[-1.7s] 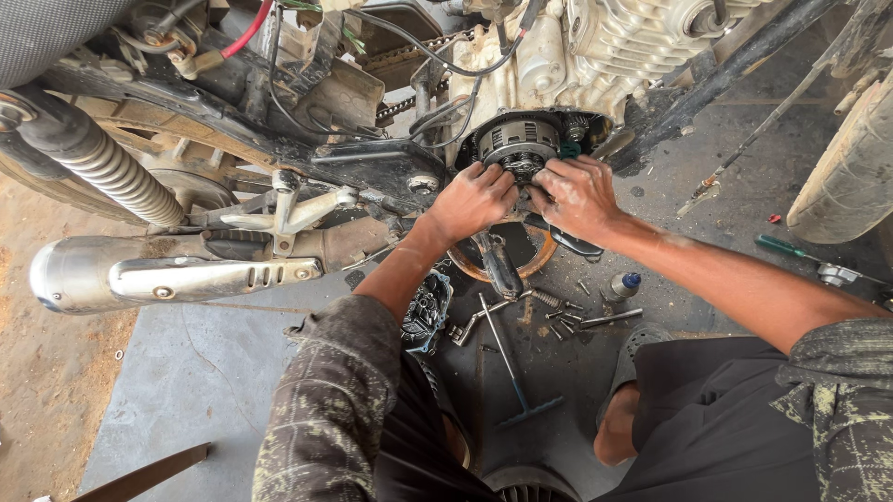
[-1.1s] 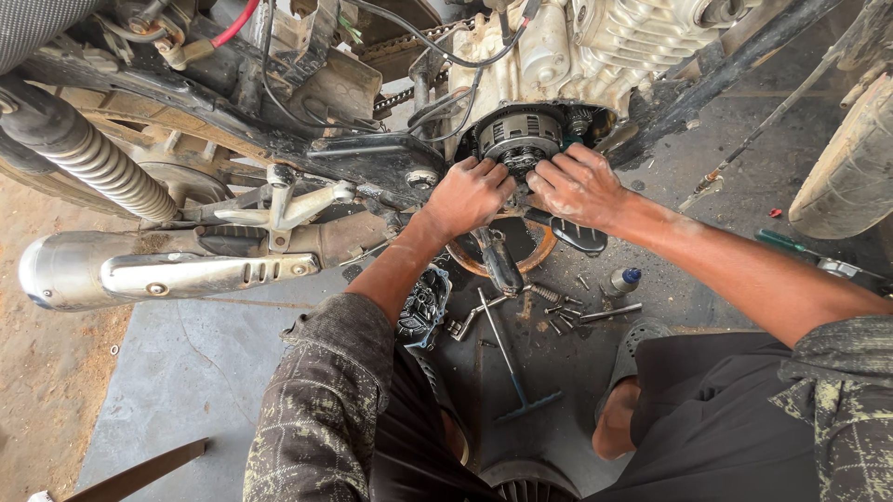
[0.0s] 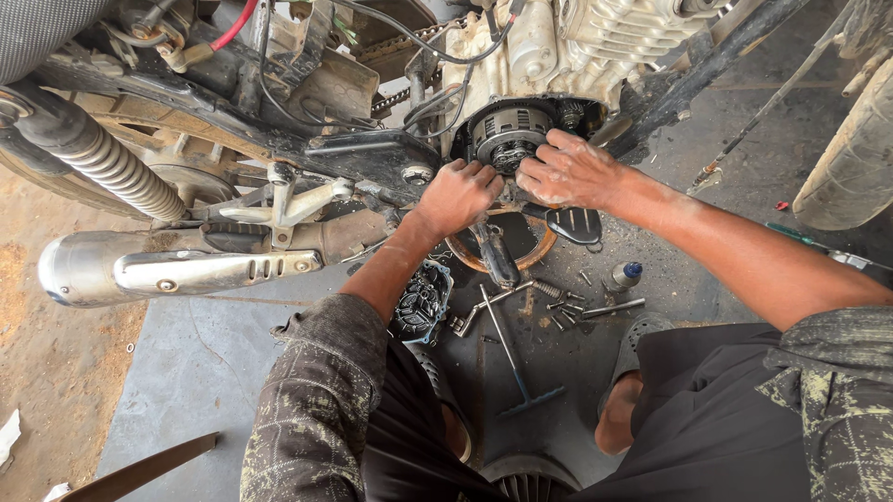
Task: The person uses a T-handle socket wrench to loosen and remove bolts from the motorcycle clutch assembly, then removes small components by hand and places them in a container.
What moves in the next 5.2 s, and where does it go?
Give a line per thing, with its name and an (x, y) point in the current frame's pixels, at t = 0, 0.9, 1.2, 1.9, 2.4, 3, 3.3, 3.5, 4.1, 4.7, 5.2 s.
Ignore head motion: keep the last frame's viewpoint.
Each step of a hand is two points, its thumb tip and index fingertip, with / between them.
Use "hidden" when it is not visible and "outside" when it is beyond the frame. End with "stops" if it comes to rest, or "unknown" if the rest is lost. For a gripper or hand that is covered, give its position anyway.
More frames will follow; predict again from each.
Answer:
T-handle socket wrench with blue handle: (512, 363) (512, 363) (512, 363) (520, 353) (488, 343) (501, 278) (509, 276) (518, 278) (542, 276) (515, 276) (529, 277)
left hand: (485, 195)/(491, 182) (480, 197)/(490, 179) (490, 196)/(502, 177) (491, 204)/(493, 190) (506, 201)/(500, 188) (507, 187)/(498, 195) (527, 199)/(520, 209) (522, 197)/(522, 207) (521, 199)/(519, 206) (522, 193)/(512, 199) (521, 196)/(516, 200)
right hand: (534, 181)/(531, 175) (525, 301)/(528, 298) (493, 360)/(498, 345) (522, 359)/(531, 351) (494, 354)/(501, 342) (505, 300)/(495, 321) (524, 298)/(510, 322) (536, 300)/(525, 326) (534, 300)/(536, 307) (529, 303)/(519, 325) (529, 303)/(529, 297)

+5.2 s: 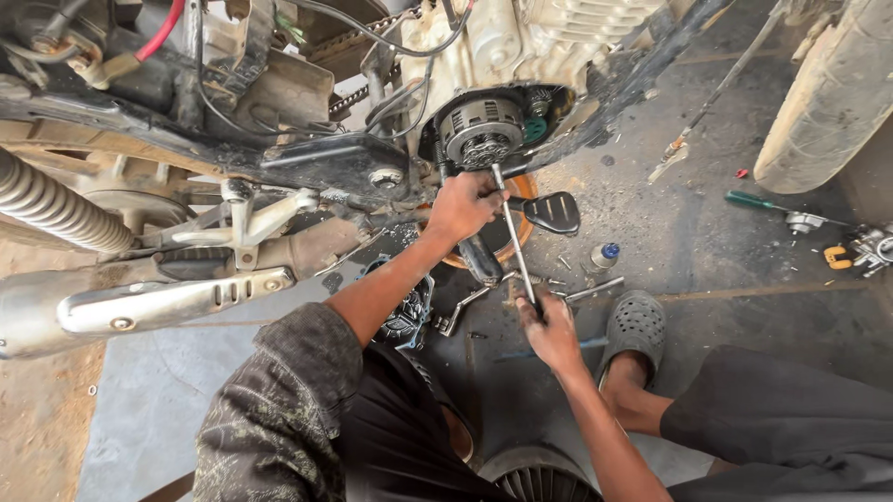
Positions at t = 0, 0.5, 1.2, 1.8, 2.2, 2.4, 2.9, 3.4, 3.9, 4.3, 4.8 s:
T-handle socket wrench with blue handle: (526, 279) (527, 284) (512, 282) (526, 365) (528, 383) stops
left hand: (507, 191)/(501, 195) (509, 185)/(495, 192) (508, 190)/(502, 197) (477, 173)/(475, 170) (470, 170)/(469, 164) (463, 175)/(470, 156) (463, 179)/(468, 165) (467, 176)/(463, 166) (474, 173)/(460, 166) (469, 174)/(458, 165) (461, 183)/(448, 173)
right hand: (523, 299)/(521, 293) (527, 304)/(506, 288) (506, 331)/(514, 309) (527, 402)/(535, 396) (504, 292)/(502, 290) (522, 226)/(520, 220) (523, 180)/(502, 171) (520, 177)/(508, 176) (500, 176)/(488, 167) (493, 175)/(488, 165) (499, 171)/(491, 168)

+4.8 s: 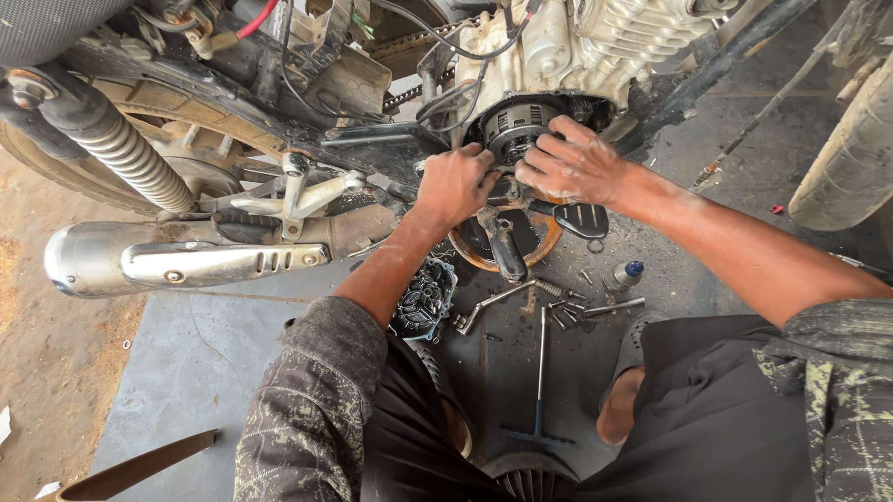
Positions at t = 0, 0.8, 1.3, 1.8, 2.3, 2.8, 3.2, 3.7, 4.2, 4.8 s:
left hand: (496, 176)/(484, 165) (492, 179)/(485, 170) (504, 167)/(508, 158) (515, 160)/(500, 156) (503, 173)/(493, 162) stops
right hand: (532, 167)/(525, 164) (575, 159)/(567, 155) (546, 171)/(539, 169) (542, 162)/(550, 151) (543, 160)/(555, 153) (545, 163)/(553, 154) (538, 161)/(548, 155) (536, 159)/(532, 169) (533, 158)/(534, 167) (544, 161)/(551, 164)

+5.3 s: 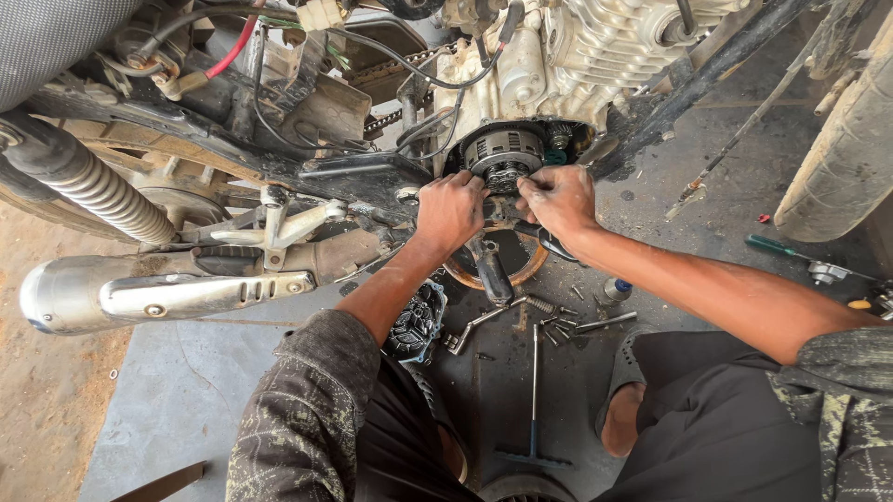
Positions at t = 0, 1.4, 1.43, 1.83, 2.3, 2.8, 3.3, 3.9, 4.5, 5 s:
left hand: (484, 194)/(476, 192) (490, 192)/(486, 186) (491, 192)/(485, 186) (495, 192)/(483, 189) (476, 201)/(481, 189) (481, 207)/(493, 194) (487, 204)/(488, 196) (488, 203)/(490, 194) (489, 211)/(497, 200) (495, 211)/(500, 202)
right hand: (521, 184)/(519, 189) (527, 191)/(512, 178) (526, 190)/(511, 177) (530, 200)/(537, 197) (535, 202)/(528, 195) (529, 208)/(526, 199) (533, 200)/(530, 196) (525, 202)/(529, 199) (527, 205)/(530, 200) (535, 205)/(536, 204)

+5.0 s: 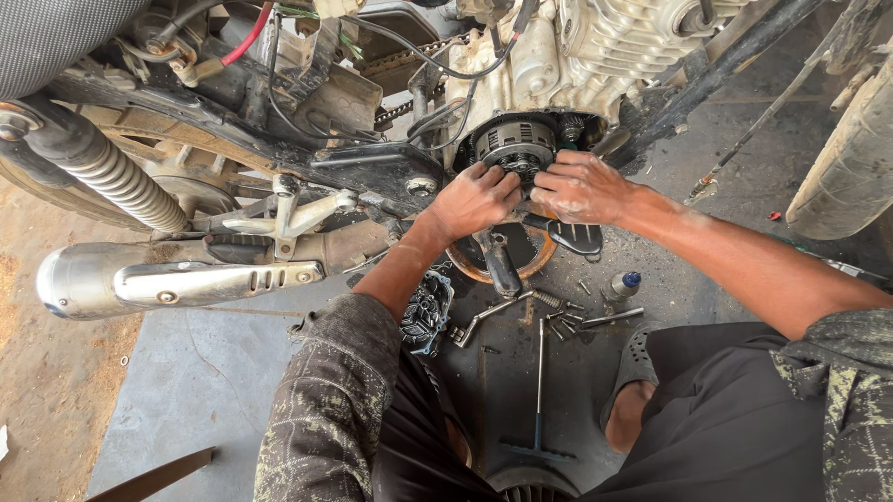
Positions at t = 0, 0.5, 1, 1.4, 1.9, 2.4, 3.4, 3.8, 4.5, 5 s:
left hand: (503, 202)/(509, 193) (508, 200)/(509, 191) (510, 197)/(508, 193) (511, 194)/(509, 191) (514, 185)/(505, 192) (520, 186)/(507, 191) (516, 187)/(507, 188) (515, 187)/(505, 187) (503, 187)/(495, 189) (519, 187)/(501, 188)
right hand: (545, 197)/(546, 196) (547, 194)/(549, 194) (554, 193)/(555, 191) (564, 202)/(562, 197) (570, 203)/(575, 199) (563, 198)/(569, 196) (574, 208)/(578, 203) (569, 209)/(577, 205) (561, 206)/(570, 205) (561, 209)/(567, 207)

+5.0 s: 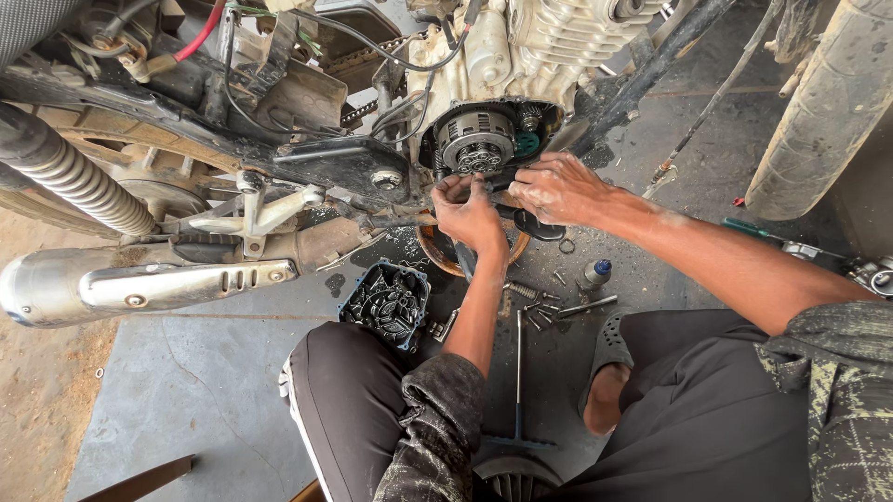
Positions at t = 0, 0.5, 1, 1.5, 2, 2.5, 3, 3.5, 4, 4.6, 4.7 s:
left hand: (477, 177)/(460, 179) (460, 178)/(450, 179) (475, 177)/(461, 180) (474, 180)/(467, 180) (471, 180)/(466, 180) (470, 184)/(461, 184) (465, 178)/(461, 180) (460, 178)/(453, 181) (464, 169)/(457, 169) (454, 177)/(449, 173) (446, 179)/(444, 175)
right hand: (521, 197)/(527, 194) (528, 197)/(528, 192) (519, 199)/(520, 194) (502, 195)/(502, 191) (496, 199)/(499, 193) (497, 185)/(495, 183) (494, 192)/(496, 190) (496, 194)/(497, 191) stops

